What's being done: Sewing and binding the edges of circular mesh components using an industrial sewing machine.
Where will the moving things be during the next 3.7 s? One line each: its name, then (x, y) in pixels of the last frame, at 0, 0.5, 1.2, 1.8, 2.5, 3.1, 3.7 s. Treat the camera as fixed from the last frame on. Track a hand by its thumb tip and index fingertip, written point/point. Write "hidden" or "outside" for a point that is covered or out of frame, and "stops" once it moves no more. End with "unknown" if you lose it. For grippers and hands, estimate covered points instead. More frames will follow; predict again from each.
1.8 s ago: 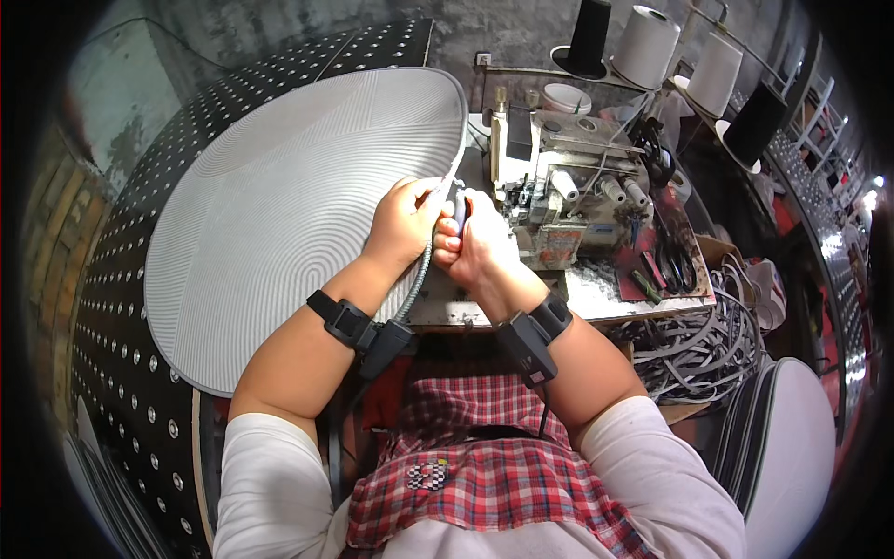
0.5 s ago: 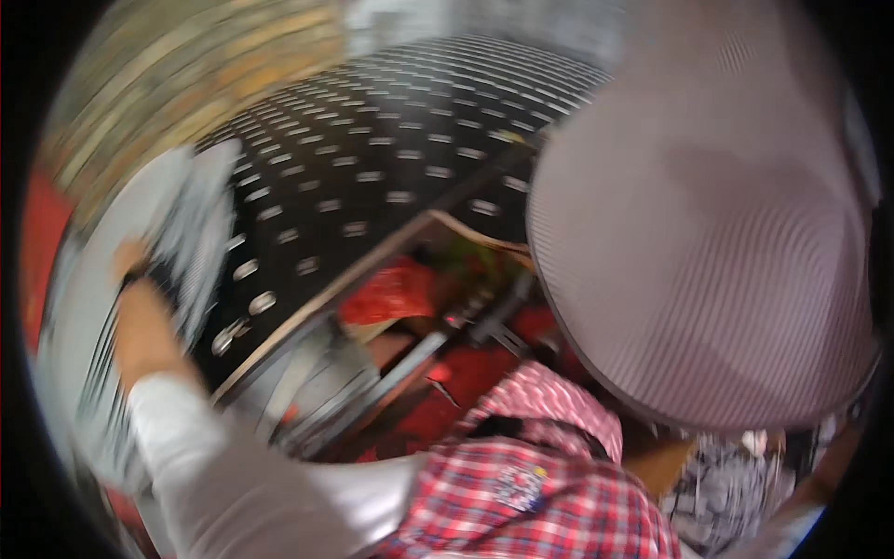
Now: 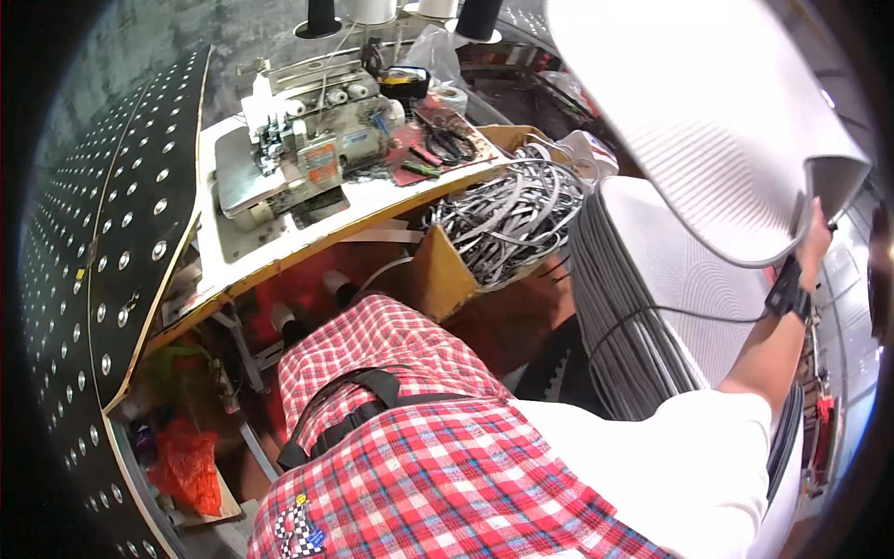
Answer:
round grey ribbed mat: (705, 119) (698, 274) (688, 256) (668, 223) stops
round grey ribbed mat: hidden (39, 310) (124, 288) (147, 316) (162, 303) (165, 292) (165, 289)
small dark purple lighter: hidden (806, 326) (348, 199) (322, 200) (302, 201) (302, 233) (302, 246)
right hand: (815, 195)/(810, 201) (789, 311)/(795, 325) (330, 213)/(349, 221) (258, 230)/(248, 240) (282, 206)/(276, 213) (281, 241)/(289, 255) (283, 258)/(292, 271)

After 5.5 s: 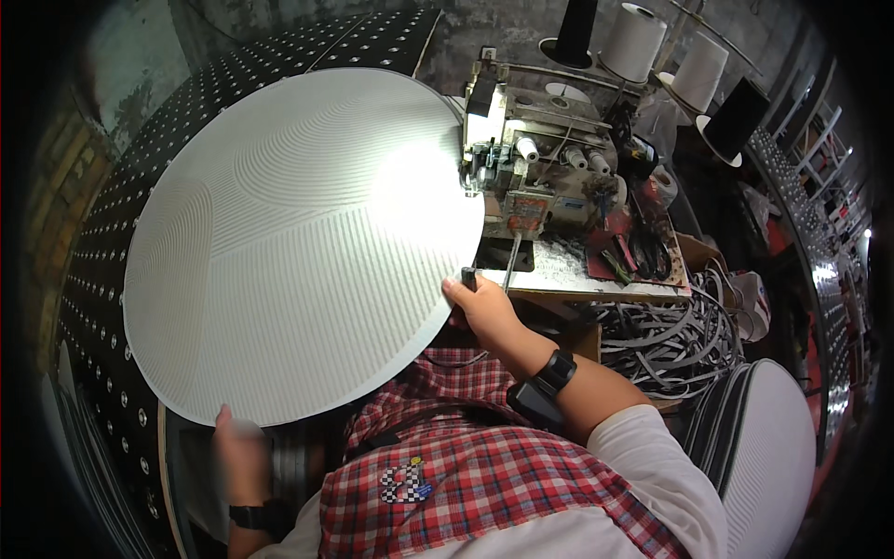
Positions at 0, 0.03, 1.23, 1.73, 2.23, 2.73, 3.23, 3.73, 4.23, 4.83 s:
small dark purple lighter: (468, 279) (472, 276) (496, 273) (508, 350) (506, 376) (503, 383) (504, 392) (502, 391) (495, 374) (484, 349)
grey trimmed edge strip: (513, 260) (513, 260) (487, 247) (494, 298) (478, 339) (462, 366) (456, 381) (459, 379) (510, 270) (486, 296)
left hand: (225, 409)/(232, 392) (225, 409)/(232, 393) (228, 413)/(236, 400) (251, 421)/(263, 404) (252, 417)/(256, 399) (253, 414)/(257, 395) (243, 411)/(251, 391) (231, 408)/(243, 390) (275, 422)/(283, 408) (267, 424)/(267, 404)
right hand: (446, 284)/(445, 295) (449, 276)/(447, 287) (479, 278)/(480, 279) (506, 362)/(511, 353) (504, 391)/(507, 377) (508, 397)/(508, 386) (510, 403)/(511, 393) (509, 401)/(511, 388) (524, 336)/(524, 321) (498, 354)/(491, 339)

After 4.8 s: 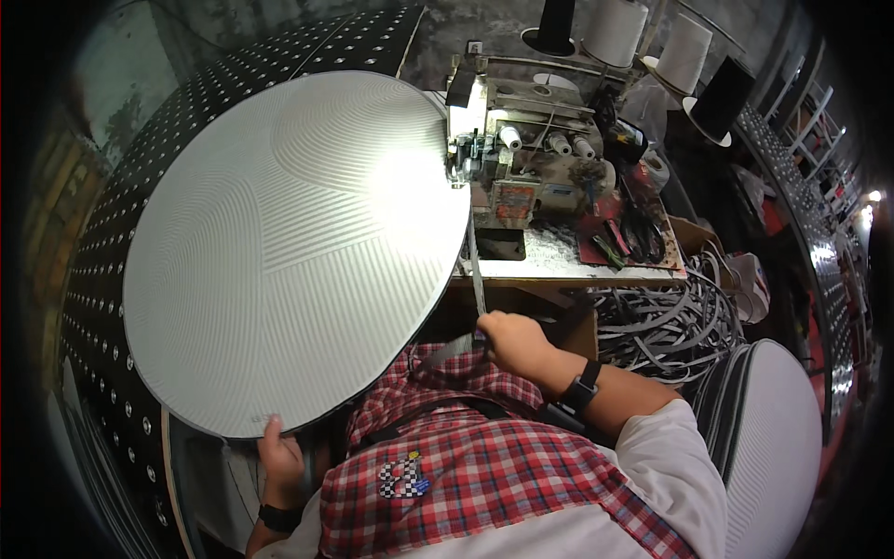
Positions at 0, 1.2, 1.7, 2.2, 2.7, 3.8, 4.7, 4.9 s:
round grey ribbed mat: (296, 249) (296, 239) (293, 241) (295, 237) (294, 231) (296, 165) (274, 168) (275, 163)
small dark purple lighter: (479, 340) hidden hidden (435, 290) (448, 248) hidden (433, 194) (415, 162)
grey trimmed edge strip: (478, 286) (474, 232) (485, 265) (448, 346) (440, 315) (838, 187) hidden hidden
left hand: (269, 424)/(269, 404) (229, 397)/(237, 382) (295, 390)/(301, 381) (358, 347)/(372, 347) (388, 306)/(392, 296) (378, 233)/(381, 220) (398, 142)/(398, 139) (395, 144)/(398, 139)
right hand: (494, 343)/(486, 329) (485, 296)/(478, 290) (476, 324)/(454, 305) (407, 298)/(410, 301) (418, 253)/(420, 257) (862, 227)/(869, 214) (435, 172)/(422, 191) (430, 141)/(407, 165)

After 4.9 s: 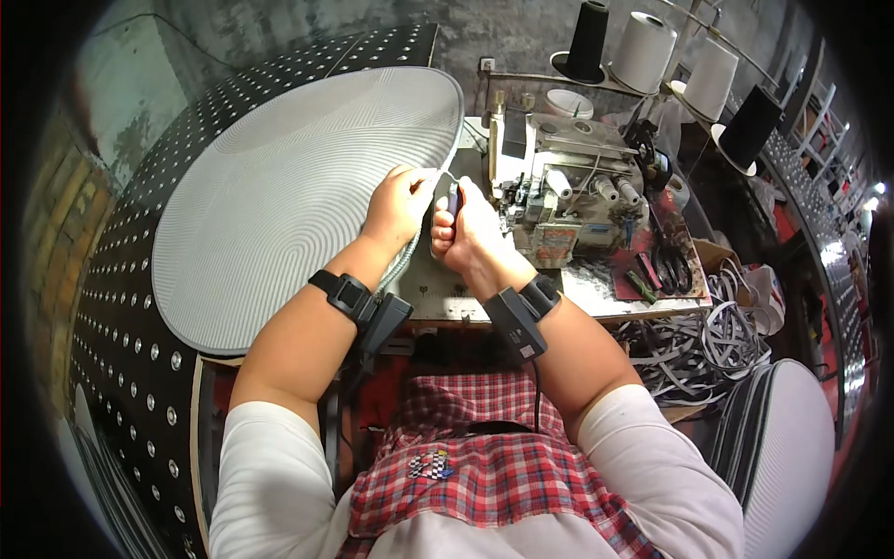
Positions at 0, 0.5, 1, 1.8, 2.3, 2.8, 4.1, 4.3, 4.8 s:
round grey ribbed mat: (300, 203) (303, 201) (291, 191) (333, 229) hidden (791, 461) (794, 450) stops
round grey ribbed mat: hidden hidden hidden hidden hidden hidden (271, 316) (282, 311) (320, 293)
small dark purple lighter: (453, 203) (453, 198) (435, 164) outside hidden hidden (458, 286) (453, 307) (494, 290)
left hand: (431, 182)/(433, 176) (431, 184)/(432, 181) (403, 169)/(413, 158) (98, 417)/(95, 418) unknown
right hand: (467, 179)/(446, 207) (462, 183)/(449, 195) (424, 161)/(438, 166) outside unknown

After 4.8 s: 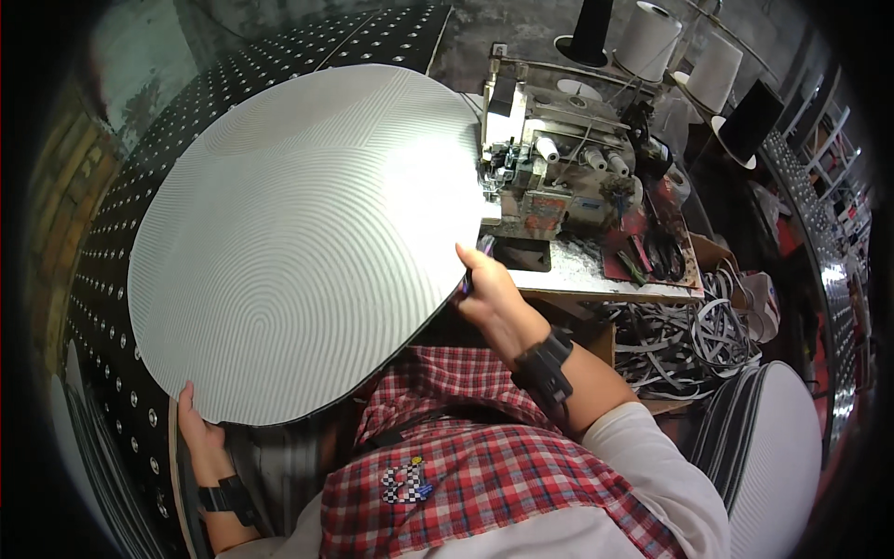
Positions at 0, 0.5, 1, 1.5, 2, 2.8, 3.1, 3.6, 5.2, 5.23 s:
small dark purple lighter: (479, 257) (499, 245) (484, 266) (481, 281) (488, 284) (520, 252) (503, 250) (522, 324) (520, 392) (520, 390)
grey trimmed edge strip: hidden hidden hidden (510, 238) (509, 235) (508, 232) (499, 236) (505, 289) (476, 323) (475, 323)
right hand: (461, 244)/(447, 244) (474, 238)/(470, 246) (457, 267)/(458, 281) (454, 287)/(458, 301) (461, 287)/(464, 300) (506, 249)/(515, 246) (493, 252)/(499, 250) (506, 321)/(508, 327) (515, 404)/(522, 400) (515, 405)/(523, 399)

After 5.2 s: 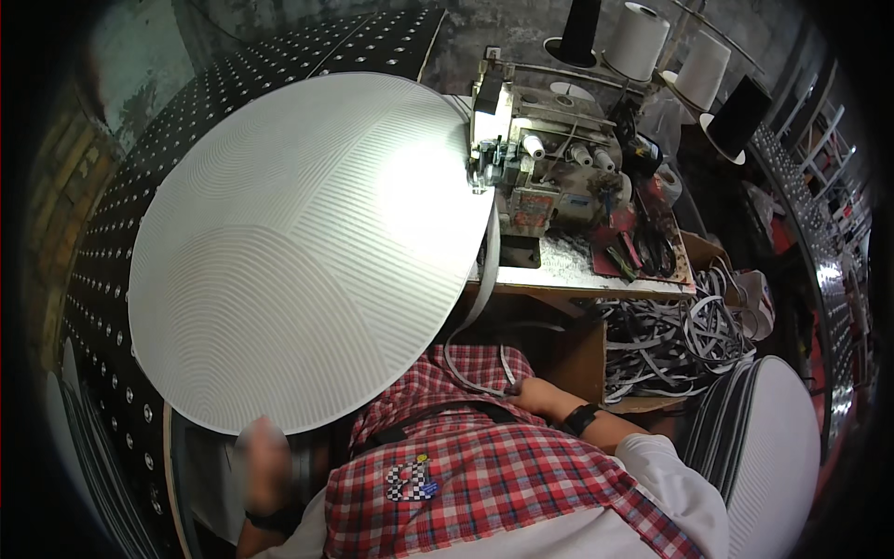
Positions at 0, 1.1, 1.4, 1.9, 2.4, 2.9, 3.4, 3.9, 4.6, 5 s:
small dark purple lighter: (513, 389) (499, 371) (493, 364) (497, 379) (499, 379) (500, 373) (514, 327) (490, 333) (451, 341) (450, 305)
grey trimmed edge strip: (468, 321) (506, 250) (508, 298) (520, 307) (542, 308) (533, 293) (497, 299) (482, 306) (490, 296) (511, 296)
left hand: (252, 419)/(256, 399) (243, 405)/(251, 390) (251, 410)/(256, 391) (250, 406)/(251, 388) (245, 407)/(251, 387) (253, 405)/(262, 389) (263, 413)/(270, 400) (213, 391)/(220, 377) (316, 384)/(324, 377) (373, 351)/(390, 364)
right hand: (508, 403)/(516, 398) (503, 314)/(499, 308) (496, 359)/(489, 353) (494, 390)/(487, 373) (497, 390)/(491, 373) (499, 383)/(495, 368) (521, 323)/(519, 316) (498, 293)/(498, 288) (444, 363)/(434, 342) (427, 303)/(425, 310)

